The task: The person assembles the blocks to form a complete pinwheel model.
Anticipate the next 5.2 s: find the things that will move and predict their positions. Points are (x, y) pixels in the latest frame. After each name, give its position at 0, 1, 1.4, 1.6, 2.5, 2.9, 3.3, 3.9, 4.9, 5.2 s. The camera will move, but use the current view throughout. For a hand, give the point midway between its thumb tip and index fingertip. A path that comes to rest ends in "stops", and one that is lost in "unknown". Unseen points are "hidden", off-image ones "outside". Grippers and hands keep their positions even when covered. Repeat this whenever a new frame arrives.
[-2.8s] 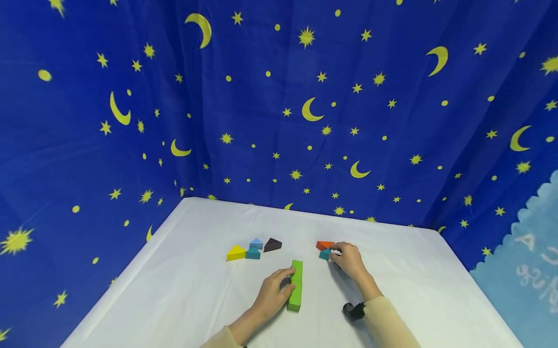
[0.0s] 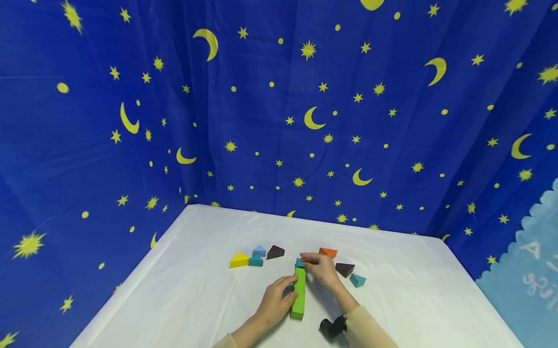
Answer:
orange triangular block: (328, 252) (328, 252) (327, 254) (324, 254) (306, 263) stops
right hand: (300, 260) (323, 245) (328, 250) (325, 251) (305, 260) (304, 261) (320, 249) (362, 261) (359, 278) (364, 271)

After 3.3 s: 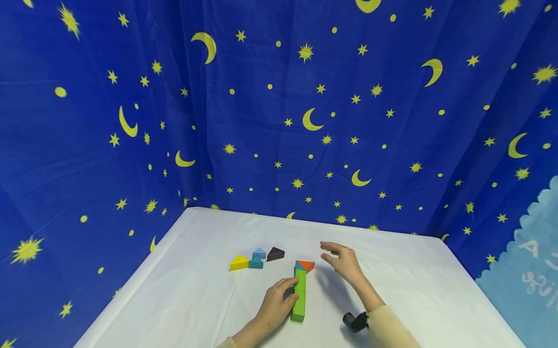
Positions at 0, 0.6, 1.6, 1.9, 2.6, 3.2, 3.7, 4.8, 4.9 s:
teal triangular block: (358, 281) (358, 281) (357, 280) (361, 274) (337, 248) (317, 243) (307, 244) (300, 254) (300, 254)
right hand: (320, 250) (362, 262) (359, 279) (364, 271) (338, 245) (317, 240) (308, 239) (300, 253) (300, 252)

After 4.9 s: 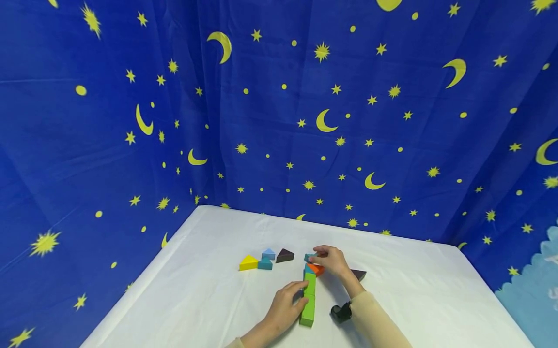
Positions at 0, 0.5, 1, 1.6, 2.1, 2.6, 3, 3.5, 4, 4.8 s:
right hand: (310, 255) (310, 255) (310, 254) (310, 254) (307, 253) (309, 252) (310, 253) (311, 256) (310, 257) (358, 256)

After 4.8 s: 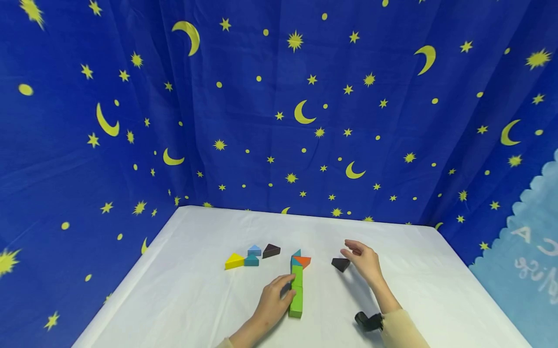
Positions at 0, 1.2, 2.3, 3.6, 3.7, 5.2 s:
dark brown triangular block: (341, 264) (339, 264) (304, 239) (294, 248) stops
right hand: (342, 246) (343, 261) (307, 235) (292, 244) (292, 244) (303, 273)

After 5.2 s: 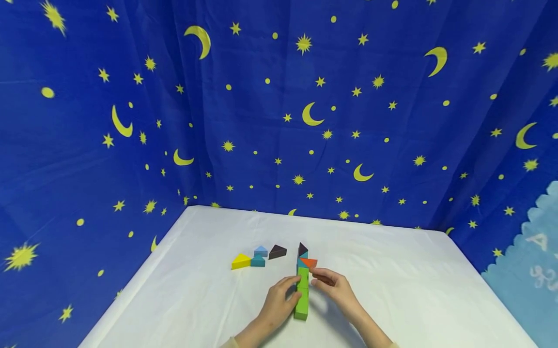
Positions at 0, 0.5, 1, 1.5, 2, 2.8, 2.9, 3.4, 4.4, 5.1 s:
teal triangular block: (258, 261) (258, 261) (258, 261) (258, 261) (258, 261) (257, 257) (256, 256) (263, 263) (281, 265) (289, 257)
left hand: (299, 285) (300, 285) (299, 285) (287, 272) (259, 256) (255, 251) (254, 252) (257, 258) (280, 264) (287, 255)
right hand: (309, 275) (303, 288) stops

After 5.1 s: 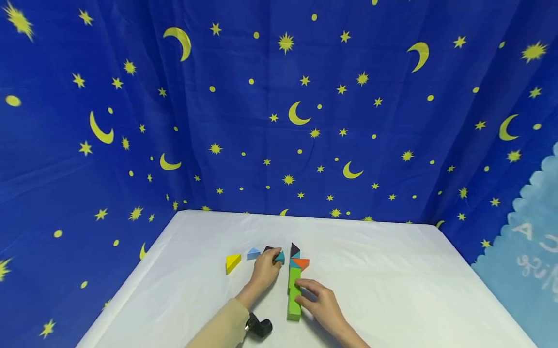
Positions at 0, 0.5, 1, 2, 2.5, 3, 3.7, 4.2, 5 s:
dark brown triangular block: (269, 248) (269, 248) (269, 248) (269, 248) (269, 248) (269, 248) (270, 245) (276, 257) (279, 256)
left hand: (278, 256) (280, 252) (276, 254) (283, 252) (281, 250) (266, 238) (268, 241) (277, 251) (276, 253)

